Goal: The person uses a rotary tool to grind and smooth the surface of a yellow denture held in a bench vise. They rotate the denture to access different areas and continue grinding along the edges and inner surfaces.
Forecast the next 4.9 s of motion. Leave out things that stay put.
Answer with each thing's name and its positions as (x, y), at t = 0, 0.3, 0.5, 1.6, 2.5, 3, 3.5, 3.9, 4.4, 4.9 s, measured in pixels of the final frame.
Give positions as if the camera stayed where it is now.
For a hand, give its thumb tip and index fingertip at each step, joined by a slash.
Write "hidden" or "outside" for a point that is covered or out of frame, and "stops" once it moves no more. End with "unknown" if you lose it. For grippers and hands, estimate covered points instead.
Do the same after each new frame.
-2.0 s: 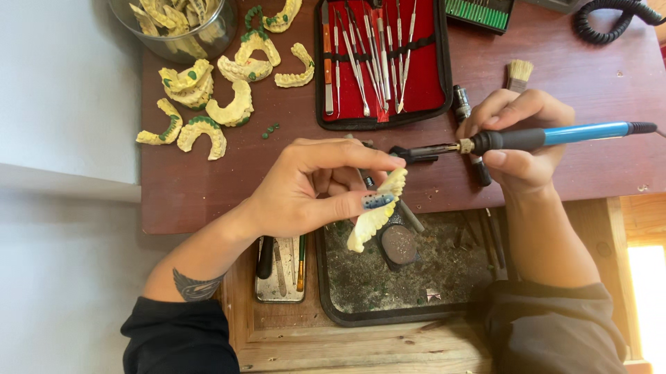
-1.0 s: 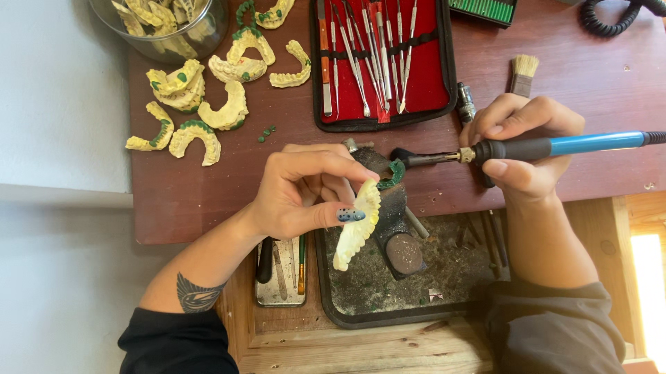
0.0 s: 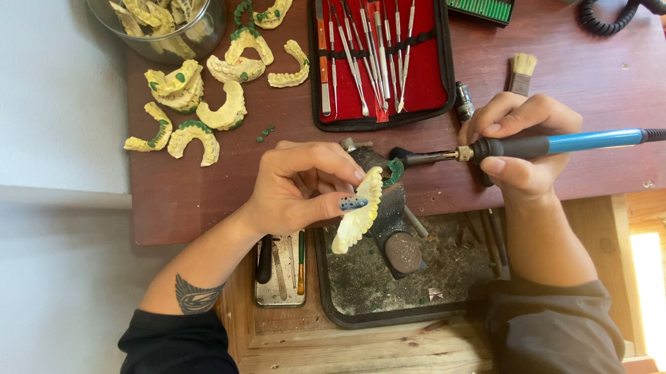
blue and black pen-shaped tool: (539, 146) (539, 146) (561, 153) (515, 190) (514, 190) (516, 192) (515, 191) (515, 191) (516, 191) (519, 187)
right hand: (488, 162)/(499, 135) (488, 162)/(499, 135) (512, 167)/(522, 142) (468, 215)/(473, 188) (467, 212)/(472, 189) (469, 216)/(473, 190) (467, 212)/(472, 188) (467, 215)/(473, 188) (469, 214)/(475, 187) (472, 210)/(476, 184)

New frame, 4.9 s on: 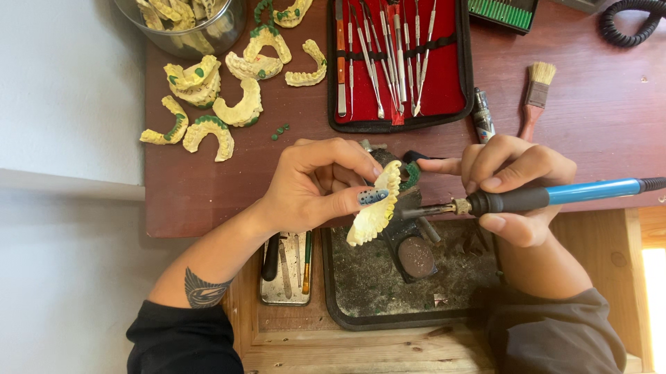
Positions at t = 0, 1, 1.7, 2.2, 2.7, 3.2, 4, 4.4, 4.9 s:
yellow dental cast: (376, 206) (376, 207) (377, 207) (377, 206) (377, 205) (376, 207) (377, 219) (382, 226) (379, 211)
blue and black pen-shaped tool: (539, 197) (540, 198) (540, 199) (539, 199) (542, 199) (543, 199) (573, 168) (565, 162) (562, 162)
left hand: (370, 196)/(376, 177) (370, 198)/(376, 177) (371, 200)/(376, 177) (368, 199)/(375, 177) (370, 197)/(375, 177) (370, 198)/(376, 177) (367, 213)/(373, 181) (368, 223)/(374, 180) (370, 209)/(384, 162)
right hand: (490, 219)/(494, 192) (488, 220)/(494, 193) (490, 221)/(496, 194) (488, 221)/(495, 195) (490, 220)/(498, 193) (492, 220)/(498, 193) (520, 178)/(533, 155) (512, 170)/(519, 150) (508, 172)/(516, 150)

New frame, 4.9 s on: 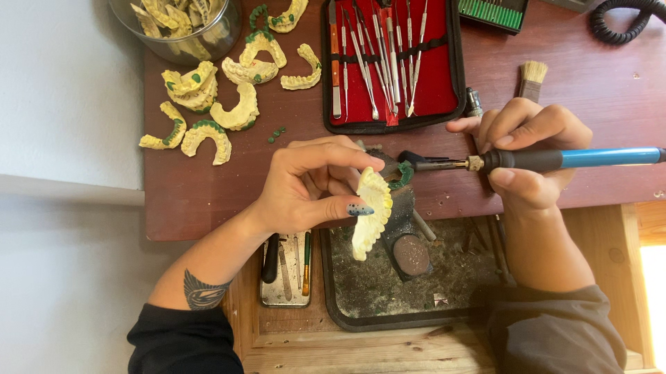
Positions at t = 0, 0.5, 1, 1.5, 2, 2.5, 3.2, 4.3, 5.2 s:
yellow dental cast: (373, 211) (376, 228) (376, 223) (376, 214) stops
blue and black pen-shaped tool: (552, 160) (553, 161) (554, 161) (538, 189) stops
left hand: (364, 209)/(377, 163) (359, 228)/(374, 191) (363, 220)/(376, 179) (367, 210)/(377, 155) (366, 207)/(381, 166) (362, 210)/(382, 167) (365, 213)/(383, 170) (367, 212)/(381, 173) (367, 212)/(378, 173)
right hand: (499, 171)/(507, 149) (501, 170)/(509, 151) (500, 170)/(509, 150) (490, 212)/(496, 183) (485, 213)/(492, 184) stops

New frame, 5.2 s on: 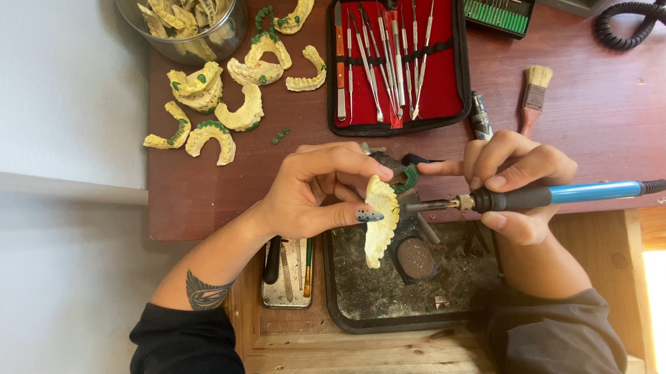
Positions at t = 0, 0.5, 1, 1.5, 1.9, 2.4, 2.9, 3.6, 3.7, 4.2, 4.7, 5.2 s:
yellow dental cast: (381, 219) (381, 220) (381, 220) (381, 226) (383, 228) (369, 216) (377, 222) (386, 231) stops
blue and black pen-shaped tool: (541, 196) (541, 196) (540, 195) (568, 186) (574, 159) (561, 159) (559, 161) (558, 163) (557, 164) (539, 199) (530, 198) (530, 199)
left hand: (372, 214)/(384, 175) (369, 214)/(384, 175) (368, 215)/(384, 176) (367, 221)/(380, 184) (372, 237)/(372, 202) (358, 212)/(369, 177) (369, 232)/(370, 192) (388, 250)/(366, 211) (388, 253)/(369, 213) (387, 249)/(362, 218) stops
right hand: (490, 216)/(501, 187) (490, 215)/(501, 189) (489, 215)/(500, 186) (518, 203)/(530, 176) (517, 165)/(529, 143) (505, 168)/(513, 145) (504, 171)/(512, 147) (502, 172)/(511, 150) (502, 172)/(509, 150) (488, 218)/(496, 188) (480, 215)/(490, 189) (479, 216)/(489, 190)

